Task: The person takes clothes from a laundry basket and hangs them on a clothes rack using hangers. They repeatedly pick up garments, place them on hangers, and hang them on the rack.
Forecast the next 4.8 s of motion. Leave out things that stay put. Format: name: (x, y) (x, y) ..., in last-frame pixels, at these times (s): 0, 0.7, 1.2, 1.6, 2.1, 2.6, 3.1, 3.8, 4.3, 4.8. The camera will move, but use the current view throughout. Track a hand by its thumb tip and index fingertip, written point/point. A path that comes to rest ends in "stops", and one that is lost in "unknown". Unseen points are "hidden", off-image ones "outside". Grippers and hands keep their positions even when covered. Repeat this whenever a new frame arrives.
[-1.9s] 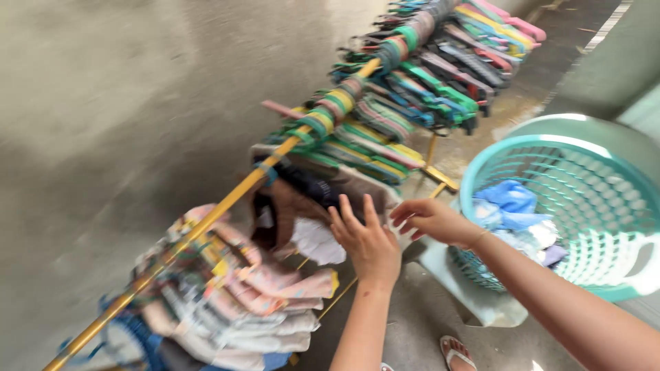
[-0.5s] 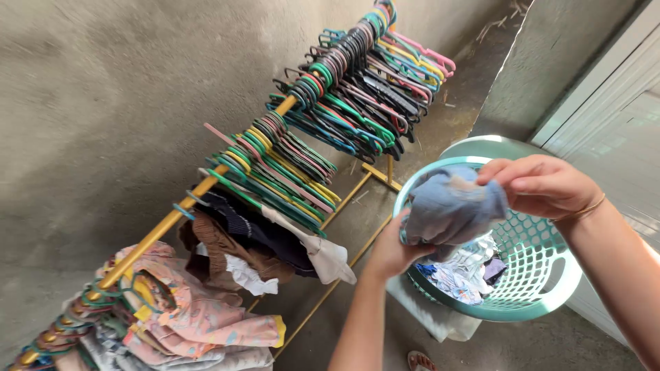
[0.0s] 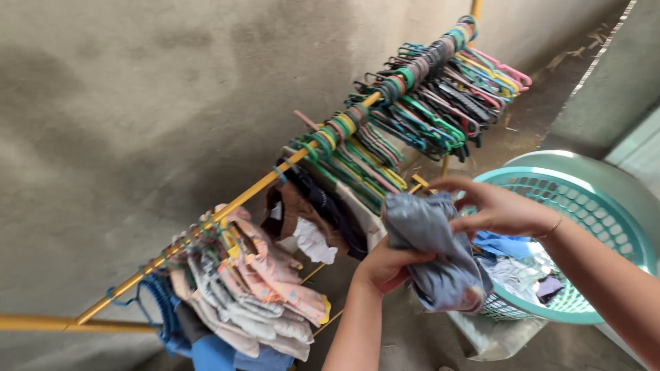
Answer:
grey-blue printed shorts: (435, 250) (384, 284) (393, 299) (389, 255) (390, 264) (385, 266) (374, 280) (368, 275) (372, 283) (360, 292)
dark green hanger: hidden hidden hidden hidden hidden hidden (391, 141) (409, 144) (430, 237) (347, 273)
left hand: (431, 256)/(436, 224) (311, 274)/(321, 291) (364, 276)/(377, 257) (334, 277)/(348, 247) (341, 263)/(346, 254) (343, 275)/(351, 253) (352, 286)/(351, 262) (345, 287)/(346, 262) (349, 283)/(350, 260) (283, 311)/(289, 286)
right hand: (450, 225)/(436, 197) (394, 229)/(416, 237) (386, 281)/(387, 257) (423, 225)/(400, 211) (411, 239)/(396, 235) (411, 244)/(392, 256) (391, 138)/(388, 129) (419, 150)/(424, 146) (418, 250)/(411, 253) (405, 260)/(397, 256)

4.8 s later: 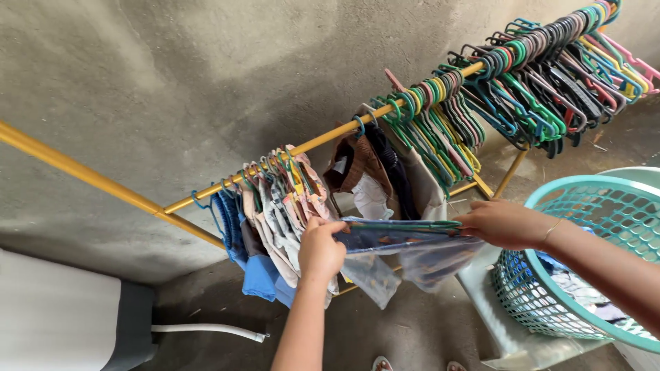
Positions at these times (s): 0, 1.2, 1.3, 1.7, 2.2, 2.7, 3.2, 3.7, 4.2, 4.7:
grey-blue printed shorts: (407, 253) (389, 253) (375, 242) (337, 215) (327, 191) (331, 200) stops
dark green hanger: (407, 225) (362, 197) (351, 187) (306, 157) stops
lavender printed shorts: hidden hidden hidden hidden hidden hidden (519, 303) (506, 318) (586, 233) (536, 190)
left hand: (336, 245)/(345, 226) (353, 202)/(355, 184) (331, 192)/(321, 182) (309, 191)/(299, 184) (334, 195)/(317, 182) (485, 218)/(498, 209) (498, 237)/(495, 202) (504, 229)/(502, 199) (552, 229)/(545, 205) (472, 163)/(474, 156)
right hand: (462, 233)/(454, 229) (379, 220)/(384, 222) (367, 209)/(372, 209) (320, 174)/(323, 175) (340, 184)/(338, 183) (525, 206)/(515, 203) (527, 292)/(513, 285) (500, 318)/(499, 311) (579, 209)/(565, 205) (556, 203)/(544, 192)

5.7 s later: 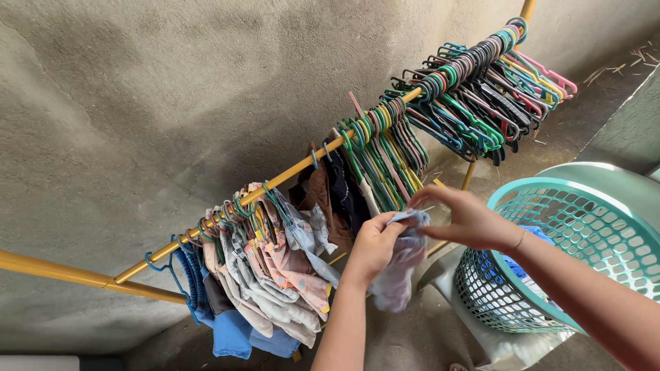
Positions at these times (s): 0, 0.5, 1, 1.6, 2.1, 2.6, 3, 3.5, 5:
lavender printed shorts: (400, 258) (422, 253) (446, 252) (429, 224) (432, 245) (443, 221) (414, 227) (402, 234) (374, 262)
olive green hanger: hidden hidden hidden hidden hidden hidden (423, 148) (430, 142) (362, 230)
left hand: (405, 220)/(414, 216) (346, 239)/(355, 239) (434, 233)/(441, 220) (380, 241)/(378, 219) (387, 230)/(409, 227) (408, 219)/(414, 203) (398, 232)/(401, 211) (386, 230)/(388, 211) (339, 251)/(342, 234)
right hand: (423, 230)/(412, 204) (454, 210)/(430, 208) (440, 216)/(434, 221) (494, 214)/(488, 216) (499, 213)/(466, 213) (449, 179)/(445, 180) (419, 146)/(419, 141) (440, 156)/(444, 152) (406, 237)/(387, 220)

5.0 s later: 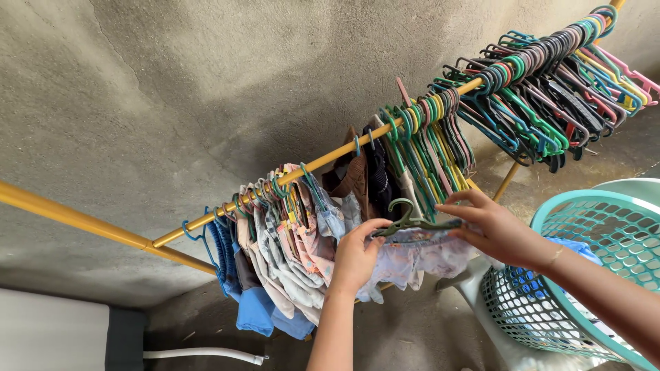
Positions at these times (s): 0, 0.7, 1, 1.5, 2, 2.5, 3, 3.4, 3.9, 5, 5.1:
lavender printed shorts: (418, 256) (380, 234) (344, 236) (312, 212) (332, 222) stops
olive green hanger: (410, 222) (363, 190) (318, 184) (305, 191) stops
dark blue shorts: (549, 273) (549, 273) (549, 273) (549, 273) (549, 273) (549, 273) (508, 278) (572, 227) (580, 224) (484, 250) (481, 238)
left hand: (383, 239)/(387, 223) (323, 234)/(304, 223) (319, 236)/(300, 232) (317, 238)/(312, 220) (442, 215)/(441, 193) (530, 245)/(542, 229) (525, 238)/(529, 221) (566, 243)/(556, 222) (528, 219)/(530, 206) (447, 258)/(443, 237) (448, 231)/(439, 223)
right hand: (456, 234)/(437, 214) (393, 217)/(379, 199) (335, 208)/(330, 188) (316, 214)/(310, 189) (454, 209)/(448, 202) (566, 270)/(557, 262) (512, 306)/(500, 291) (575, 250)/(567, 234) (606, 236)/(584, 220) (504, 275)/(513, 276) (490, 298)/(496, 294)

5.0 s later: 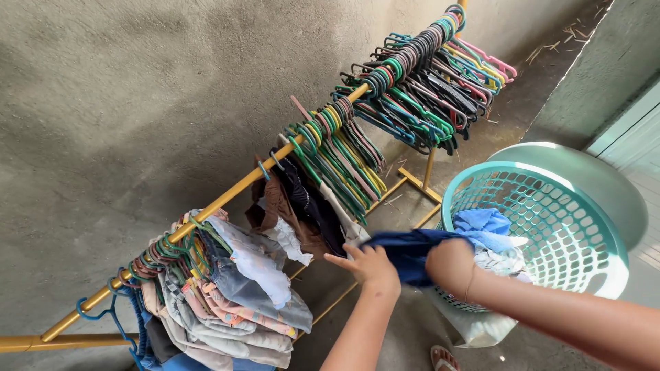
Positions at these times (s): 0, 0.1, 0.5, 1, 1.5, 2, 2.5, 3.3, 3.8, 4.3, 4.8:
dark blue shorts: (407, 256) (401, 246) (420, 234) (386, 218) (392, 223) (383, 234) (386, 238) (365, 252) (340, 233) (356, 262) (343, 302)
mauve hanger: hidden hidden hidden hidden hidden hidden hidden (377, 159) (390, 140) (439, 181) (349, 213)
left hand: (379, 270)/(372, 249) (374, 243)/(366, 236) (374, 253)/(380, 252) (339, 219)/(334, 193) (377, 205)/(391, 203) (382, 226)/(382, 199) (358, 241)/(357, 219) (353, 260)/(366, 250) (338, 238)/(321, 251) (334, 222)/(338, 223) (314, 254)/(307, 250)
right hand: (434, 272)/(442, 270) (424, 300)/(429, 295) (462, 216)/(463, 209) (466, 214)/(445, 218) (418, 279)/(405, 272) (390, 249)/(382, 256) (422, 211)/(407, 199) (375, 155)/(373, 151) (399, 153)/(403, 146) (422, 211)/(419, 206) (365, 235)/(357, 235)

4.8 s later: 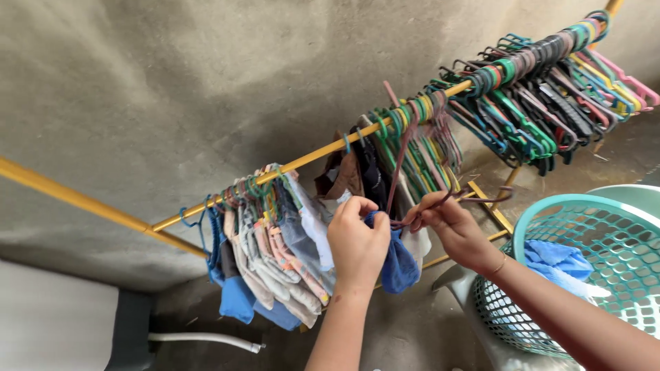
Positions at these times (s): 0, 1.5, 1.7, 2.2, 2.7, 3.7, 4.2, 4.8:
dark blue shorts: (397, 260) (384, 238) (404, 251) (342, 220) (311, 211) (289, 183) stops
mauve hanger: (418, 191) (370, 211) (359, 202) (308, 177) (293, 179) hidden hidden hidden
pale grey patterned garment: (560, 294) (560, 294) (560, 294) (560, 294) (560, 294) (560, 294) (513, 305) (590, 219)
left hand: (378, 213)/(372, 209) (338, 234)/(339, 227) (324, 216)/(325, 208) (299, 224)/(287, 223) (309, 226)/(299, 210) (530, 249)/(542, 249) (524, 247)/(534, 243) (564, 266)/(567, 250)
right hand: (428, 215)/(420, 213) (406, 224)/(392, 211) (393, 218)/(378, 207) (328, 195)/(319, 184) (309, 208)/(306, 191) (591, 310)/(572, 294) (520, 329)/(509, 316) (603, 254)/(592, 249)

